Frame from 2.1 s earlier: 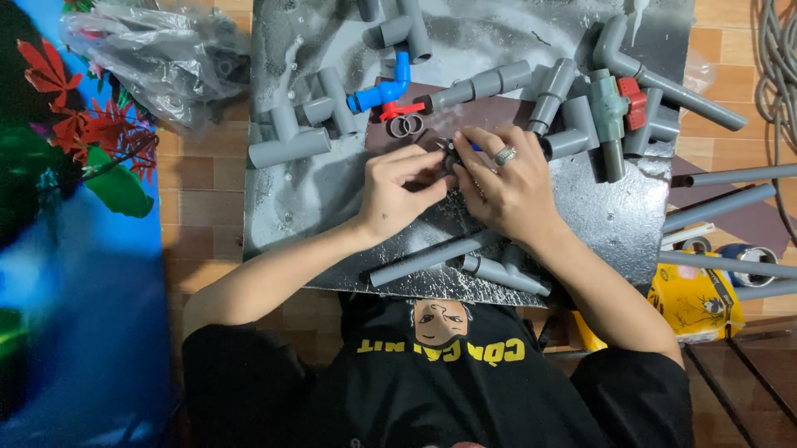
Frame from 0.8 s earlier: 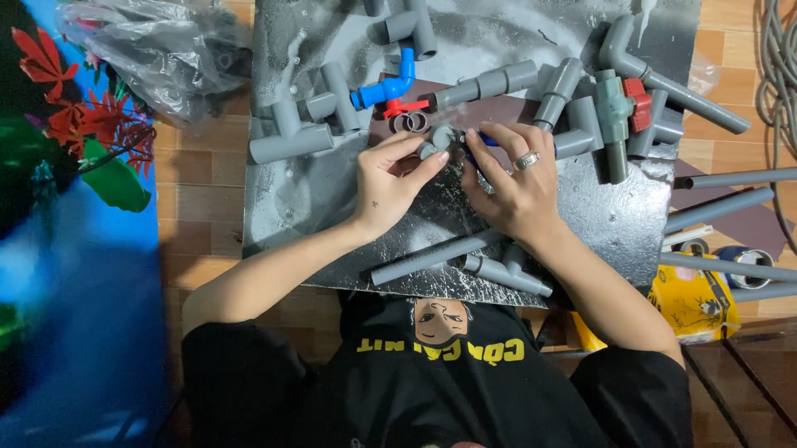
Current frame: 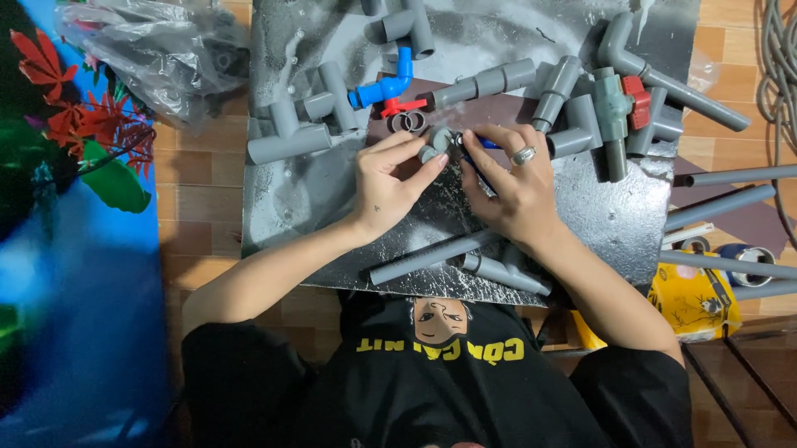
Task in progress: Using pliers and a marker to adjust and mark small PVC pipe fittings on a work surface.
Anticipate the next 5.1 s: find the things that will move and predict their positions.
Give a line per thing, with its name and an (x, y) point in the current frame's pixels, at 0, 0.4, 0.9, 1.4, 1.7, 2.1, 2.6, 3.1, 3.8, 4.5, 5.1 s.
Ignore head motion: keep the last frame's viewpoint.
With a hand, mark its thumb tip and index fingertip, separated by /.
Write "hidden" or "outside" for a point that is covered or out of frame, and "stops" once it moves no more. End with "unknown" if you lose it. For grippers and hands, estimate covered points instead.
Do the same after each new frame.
blue-handled cutting pliers: (477, 152) (479, 156) (475, 163) (480, 164) (476, 168) (481, 164) (483, 153) (482, 154) (483, 153) (482, 159) (485, 148)
left hand: (443, 154)/(440, 138) (443, 153)/(439, 140) (441, 154)/(437, 143) (439, 152)/(434, 148) (441, 157)/(433, 153) (443, 154)/(439, 141) (443, 155)/(438, 140) (446, 162)/(445, 145) (442, 160)/(447, 144) (430, 145)/(434, 150) (436, 148)/(429, 172)
right hand: (467, 152)/(460, 130) (462, 158)/(458, 138) (465, 153)/(460, 137) (458, 162)/(459, 141) (453, 164)/(455, 143) (459, 155)/(464, 134) (466, 144)/(468, 129) (467, 151)/(467, 138) (468, 150)/(466, 135) (460, 157)/(462, 139) (467, 147)/(465, 137)

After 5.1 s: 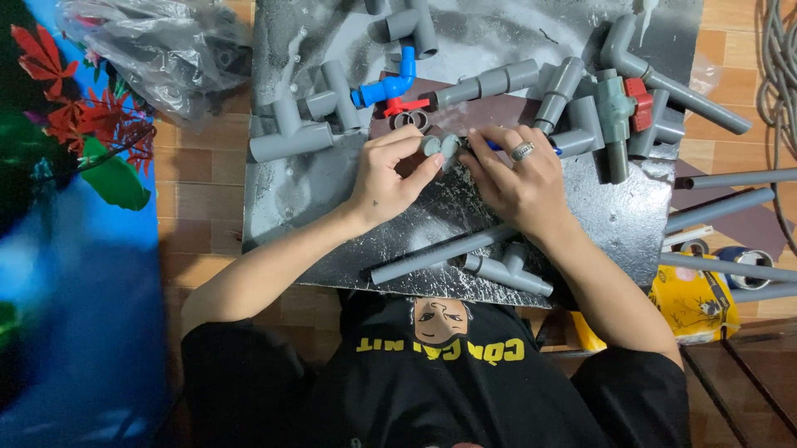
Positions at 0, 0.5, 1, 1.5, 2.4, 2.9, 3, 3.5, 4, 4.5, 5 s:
small grey three-lobed PVC piece: (441, 148) (442, 147) (440, 147) (442, 147) (441, 149) (422, 143) (419, 142) (408, 145) (412, 157) (399, 148) (405, 158)
blue-handled cutting pliers: (487, 147) (487, 152) (486, 148) (486, 149) (492, 163) (493, 167) (494, 168) (487, 159) (477, 156) (485, 167) (485, 167)
left hand: (438, 147)/(431, 170) (441, 147)/(435, 167) (436, 145)/(430, 168) (442, 147)/(429, 173) (436, 152)/(433, 174) (418, 137)/(434, 144) (416, 137)/(435, 135) (442, 156)/(444, 126) (446, 152)/(454, 142) (435, 145)/(435, 142) (445, 160)/(446, 153)
right hand: (469, 146)/(466, 136) (471, 151)/(471, 135) (465, 147)/(466, 131) (465, 144)/(469, 131) (468, 157)/(467, 140) (488, 144)/(473, 133) (487, 141)/(474, 130) (465, 158)/(466, 134) (457, 157)/(457, 147) (450, 159)/(448, 139) (458, 162)/(454, 146)

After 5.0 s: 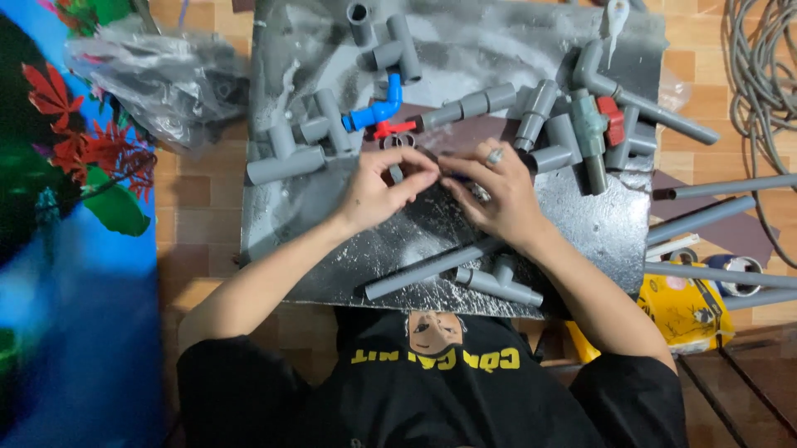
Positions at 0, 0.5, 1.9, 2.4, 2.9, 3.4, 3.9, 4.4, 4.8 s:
small grey three-lobed PVC piece: (396, 174) (402, 182) (402, 188) (414, 197) (412, 190) (414, 190) (417, 196) (421, 179) (422, 169)
left hand: (434, 175)/(434, 168) (437, 179)/(439, 181) (440, 178)/(446, 180) (450, 181)/(462, 183) (448, 187)/(458, 179) (449, 189)/(461, 182) (450, 195)/(461, 190) (429, 188)/(452, 159) (439, 182)/(423, 153)
right hand: (445, 177)/(442, 162) (446, 180)/(451, 180) (446, 187)/(449, 182) (462, 194)/(461, 183) (756, 95)/(728, 99) outside outside (724, 69)/(739, 56) (533, 134)/(524, 128)

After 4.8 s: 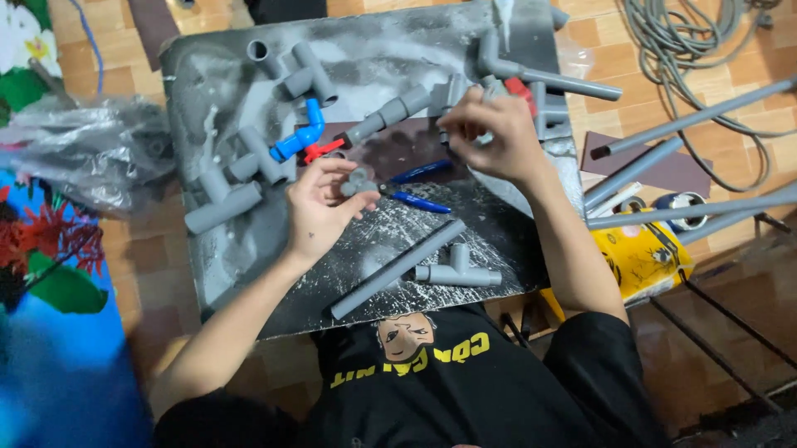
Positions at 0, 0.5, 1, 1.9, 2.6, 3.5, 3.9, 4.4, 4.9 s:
small grey three-lobed PVC piece: (357, 184) (362, 171) (349, 163) (357, 168) (359, 171) (354, 168) (357, 169) stops
blue-handled cutting pliers: (410, 190) (410, 190) (412, 191) (416, 160) (406, 162) (411, 158) (404, 159) (410, 161) (416, 161)
left hand: (376, 192)/(354, 168) (365, 187)/(356, 148) (347, 176)/(330, 140) (356, 179)/(345, 157) (361, 186)/(349, 166) (349, 178)/(343, 166) (359, 187)/(347, 171) stops
right hand: (451, 130)/(439, 126) (394, 179)/(382, 175) (398, 211)/(406, 186) (401, 172)/(396, 162) (403, 167)/(403, 165) (389, 166)/(391, 161) (389, 167)/(401, 165) (395, 169)/(422, 169) (401, 168)/(440, 179)

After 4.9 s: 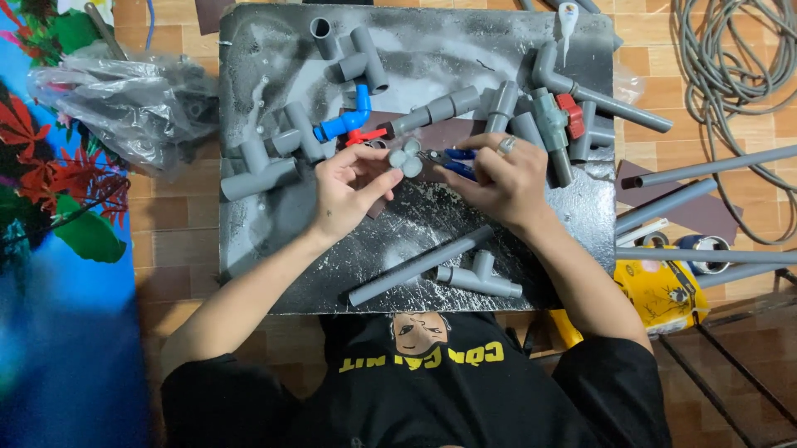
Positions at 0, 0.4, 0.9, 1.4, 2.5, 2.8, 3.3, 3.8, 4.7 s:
small grey three-lobed PVC piece: (406, 159) (405, 158) (405, 158) (404, 158) (395, 156) (394, 161) (400, 169) (408, 189) (426, 188)
blue-handled cutting pliers: (453, 161) (449, 156) (447, 154) (440, 156) (449, 156) (461, 160) (453, 165) (477, 137) (515, 132)
left hand: (400, 173)/(393, 154) (398, 174)/(389, 156) (400, 173)/(391, 158) (398, 170)/(391, 156) (378, 160)/(382, 136) (384, 169)/(392, 140) (389, 171)/(393, 153) (411, 202)/(414, 176) (426, 205)/(427, 180)
right hand: (446, 164)/(484, 181) (434, 158)/(476, 178) (431, 153)/(473, 178) (431, 159)/(469, 180) (436, 162)/(477, 180) (440, 161)/(450, 146) (441, 166)/(440, 151) (473, 141)/(469, 127) (491, 133)/(506, 125)

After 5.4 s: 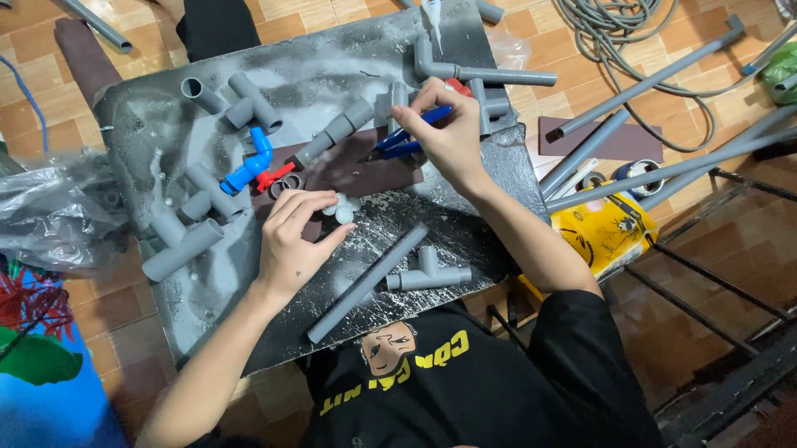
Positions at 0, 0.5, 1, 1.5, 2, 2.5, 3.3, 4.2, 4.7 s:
small grey three-lobed PVC piece: (341, 209) (339, 211) (329, 212) stops
blue-handled cutting pliers: (403, 139) (407, 128) (365, 193) (378, 204) (375, 213) (377, 215) (367, 216) (367, 172) (362, 201)
left hand: (346, 226)/(335, 202) (344, 226)/(335, 204) (339, 225)/(316, 200) (336, 221)/(315, 200) (340, 221)/(315, 196) (340, 221)/(316, 198) (340, 218)/(317, 197) (339, 226)/(320, 204) (341, 222)/(318, 207)
right hand: (395, 113)/(413, 128) (390, 129)/(395, 76) (348, 198)/(354, 185) (357, 217)/(359, 206) (355, 222)/(355, 213) (353, 222)/(356, 216) (342, 214)/(344, 218) (352, 170)/(352, 168) (352, 210)/(343, 221)

